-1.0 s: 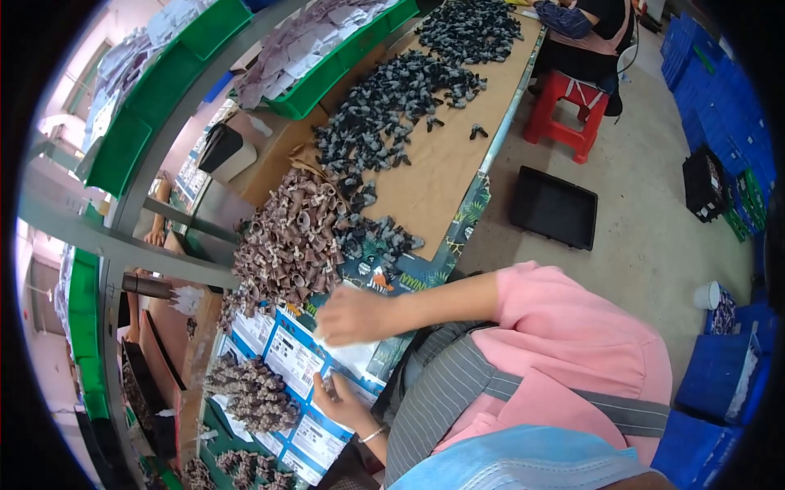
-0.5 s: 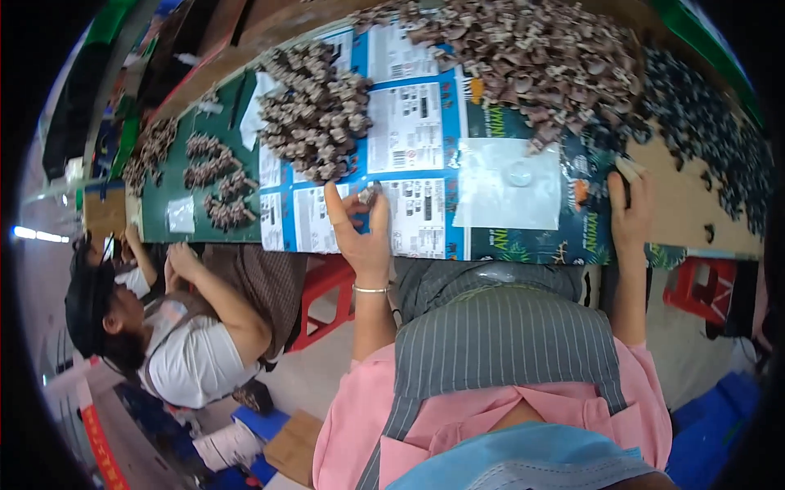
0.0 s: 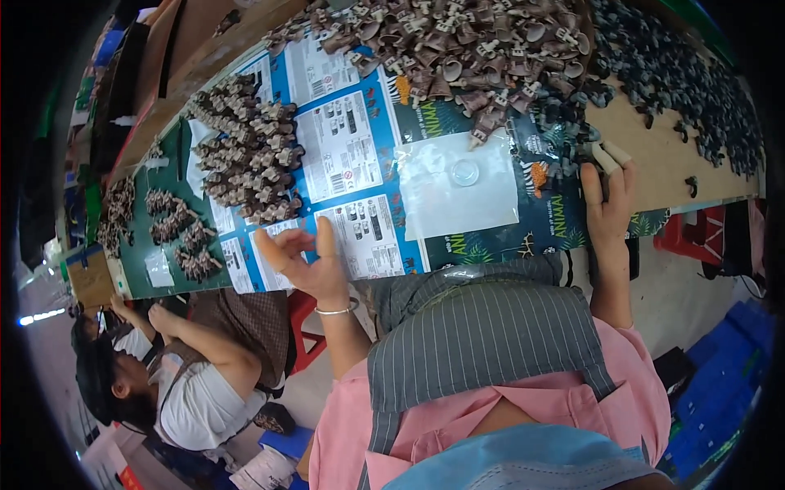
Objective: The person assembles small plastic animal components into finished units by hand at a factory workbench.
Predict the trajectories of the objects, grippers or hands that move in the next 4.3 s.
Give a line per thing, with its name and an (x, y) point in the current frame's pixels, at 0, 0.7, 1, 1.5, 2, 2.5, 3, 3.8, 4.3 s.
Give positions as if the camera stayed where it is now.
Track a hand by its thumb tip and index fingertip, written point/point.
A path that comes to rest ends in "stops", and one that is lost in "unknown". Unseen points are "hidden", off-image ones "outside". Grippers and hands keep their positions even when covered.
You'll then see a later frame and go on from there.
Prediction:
brown plastic toy torso: hidden (396, 113) (363, 153) (366, 161) stops
brown plastic toy torso: hidden (382, 129) (357, 173) (362, 180) (371, 195) (381, 202) (396, 205) (438, 183) (431, 180)
dark grey plastic toy legs: hidden hidden hidden hidden hidden (518, 163) (479, 174) (485, 170) (451, 183)
left hand: (318, 221)/(252, 231) (394, 133)/(391, 100) (361, 186)/(344, 157) (345, 192)/(338, 168) (356, 212)/(348, 180) (368, 212)/(361, 180) (388, 217)/(379, 188) (429, 194)/(423, 163) (426, 192)/(422, 166)
right hand: (584, 166)/(593, 147) (538, 205)/(541, 182) (541, 187)/(534, 165) (537, 182)/(532, 156) (530, 191)/(515, 174) (531, 181)/(543, 167) (488, 190)/(496, 180) (496, 194)/(509, 182) (461, 207)/(477, 194)

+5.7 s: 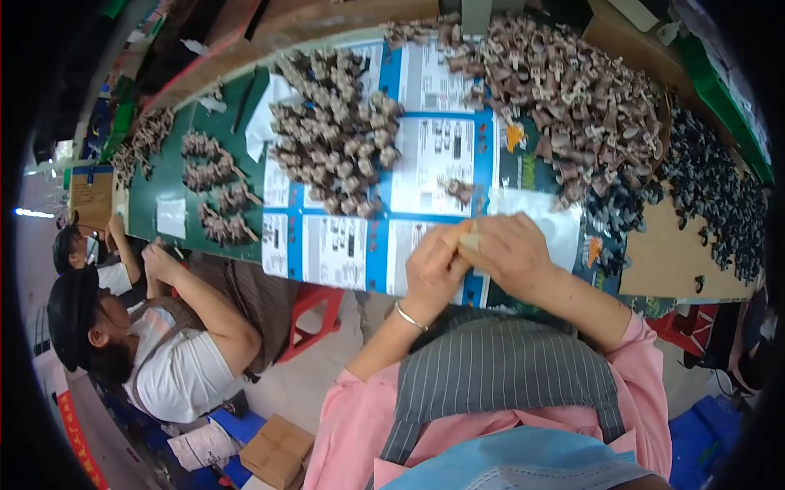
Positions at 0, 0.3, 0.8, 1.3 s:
left hand: (468, 249)/(472, 223) (464, 251)/(456, 216) (432, 248)/(429, 229) (457, 204)/(470, 178)
right hand: (470, 255)/(471, 243) (464, 258)/(459, 239) (397, 184)/(387, 168) (645, 224)/(648, 209)

